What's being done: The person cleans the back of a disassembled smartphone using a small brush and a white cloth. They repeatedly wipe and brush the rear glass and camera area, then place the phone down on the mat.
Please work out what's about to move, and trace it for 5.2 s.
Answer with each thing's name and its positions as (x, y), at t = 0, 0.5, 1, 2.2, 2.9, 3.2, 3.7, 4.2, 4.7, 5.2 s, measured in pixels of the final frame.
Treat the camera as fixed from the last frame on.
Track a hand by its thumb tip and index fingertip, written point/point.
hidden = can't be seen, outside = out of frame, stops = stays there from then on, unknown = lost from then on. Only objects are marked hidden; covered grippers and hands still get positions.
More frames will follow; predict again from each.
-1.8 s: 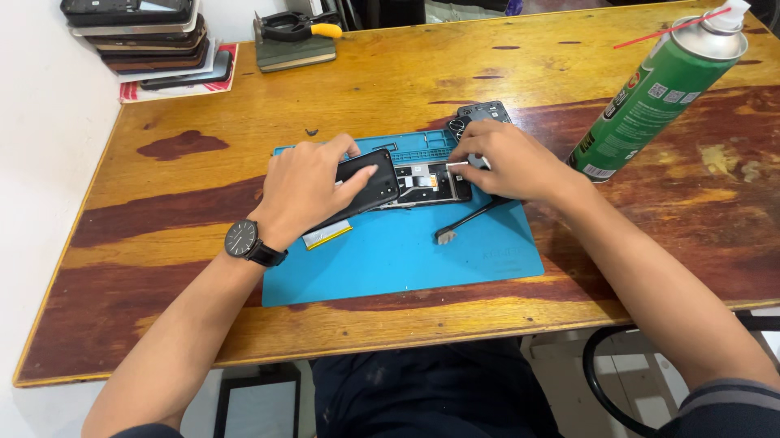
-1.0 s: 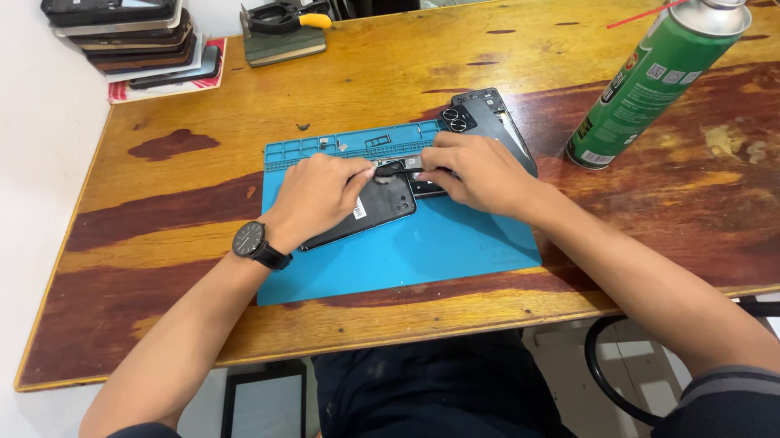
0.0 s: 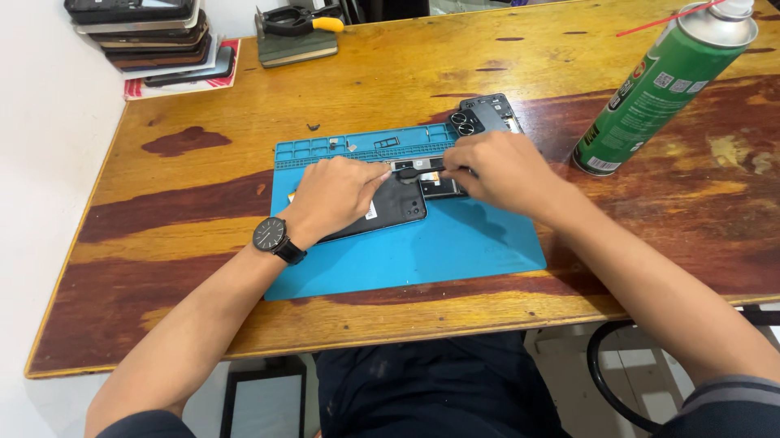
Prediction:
black toothbrush with pale bristles: (436, 169) (446, 145) (443, 145) (440, 142) (438, 146) (438, 145) (438, 149) (439, 150) (437, 148) (441, 142)
black phone panel with barcode sticker: (370, 209) (381, 198) (391, 203) (394, 198) (397, 195) (397, 196) (397, 197) (396, 197) (396, 198) (399, 192)
left hand: (385, 176)/(390, 172) (389, 161)/(388, 160) (399, 173)/(392, 169) (405, 169)/(397, 162) (404, 164)/(399, 159) (406, 165)/(401, 159) (406, 167)/(400, 162) (405, 166)/(398, 159) (403, 168)/(397, 162) (405, 162)/(402, 142)
right hand: (451, 175)/(451, 171) (427, 170)/(437, 173) (418, 170)/(419, 184) (421, 166)/(422, 179) (427, 168)/(425, 177) (424, 171)/(427, 181) (423, 173)/(436, 187) (425, 172)/(430, 184) (424, 173)/(427, 185) (419, 166)/(421, 169)

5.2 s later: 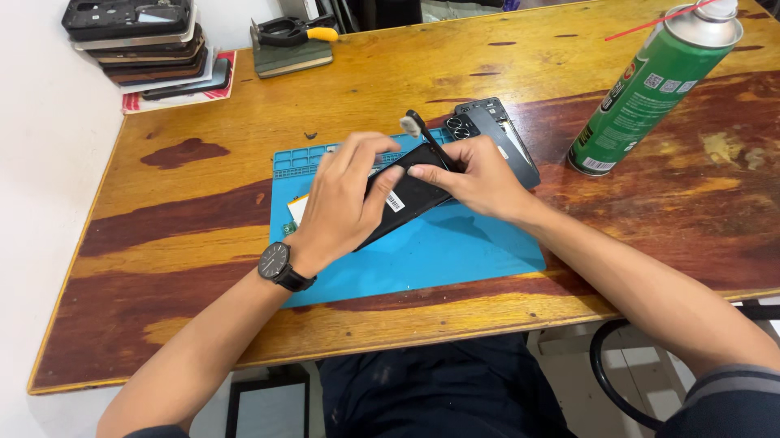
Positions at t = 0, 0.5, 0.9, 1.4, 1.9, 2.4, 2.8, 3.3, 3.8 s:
left hand: (400, 169)/(397, 149) (407, 189)/(395, 181) (401, 186)/(389, 171) (407, 188)/(389, 176) (403, 191)/(381, 179) stops
right hand: (415, 172)/(417, 175) (417, 179)/(419, 169) (425, 163)/(426, 179) (423, 168)/(422, 172) (426, 168)/(433, 179) stops

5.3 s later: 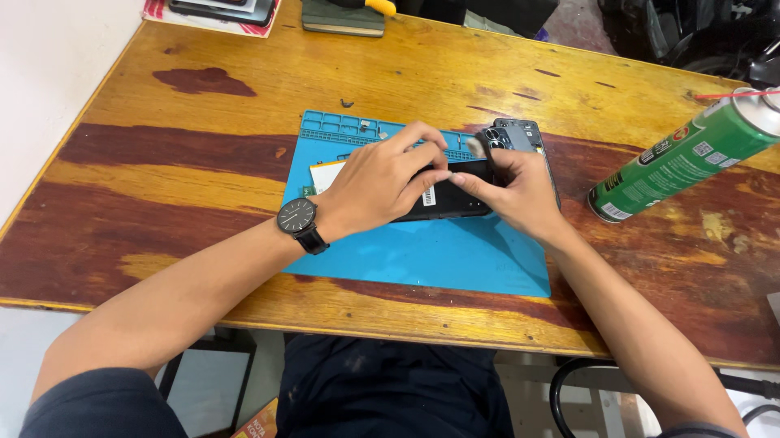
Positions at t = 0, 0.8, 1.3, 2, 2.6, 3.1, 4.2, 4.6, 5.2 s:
black toothbrush with pale bristles: (492, 163) (465, 167) (461, 171) (461, 171) (461, 172) (461, 172) (468, 173) (504, 168) (477, 170)
black phone panel with barcode sticker: (428, 192) (413, 199) stops
left hand: (446, 175)/(435, 169) (434, 187)/(425, 171) (433, 190)/(416, 174) (434, 191)/(418, 171) (432, 192)/(417, 172) (437, 191)/(417, 172) (437, 192)/(416, 174) (431, 185)/(417, 169) (439, 188)/(423, 169)
right hand: (459, 178)/(466, 174) (451, 189)/(461, 175) (450, 189)/(460, 182) (449, 193)/(457, 181) (450, 191)/(461, 182) (443, 199)/(455, 182) (455, 189)/(471, 171) (479, 172)/(494, 176) (452, 189)/(459, 194)

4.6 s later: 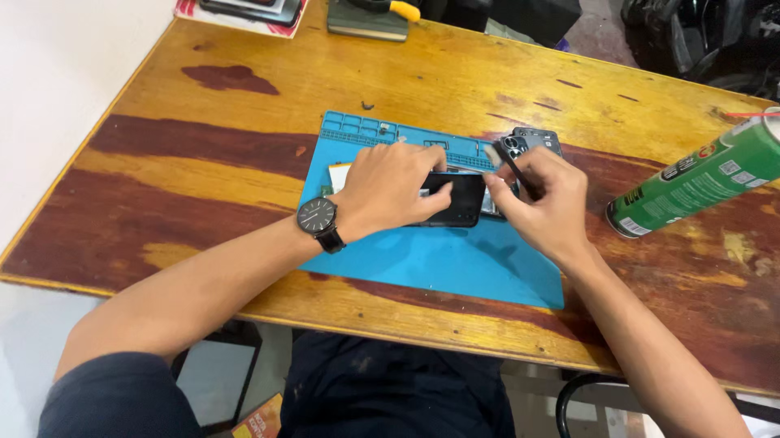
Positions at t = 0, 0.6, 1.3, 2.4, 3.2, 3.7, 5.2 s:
black toothbrush with pale bristles: (519, 175) (491, 176) (482, 177) (494, 196) (487, 195) (486, 197) (485, 174)
right hand: (493, 178)/(508, 182) (465, 194)/(472, 199) (464, 197)/(475, 191) (468, 196)/(480, 194) (470, 197)/(481, 193) (463, 196)/(482, 197) (473, 191)/(483, 187)

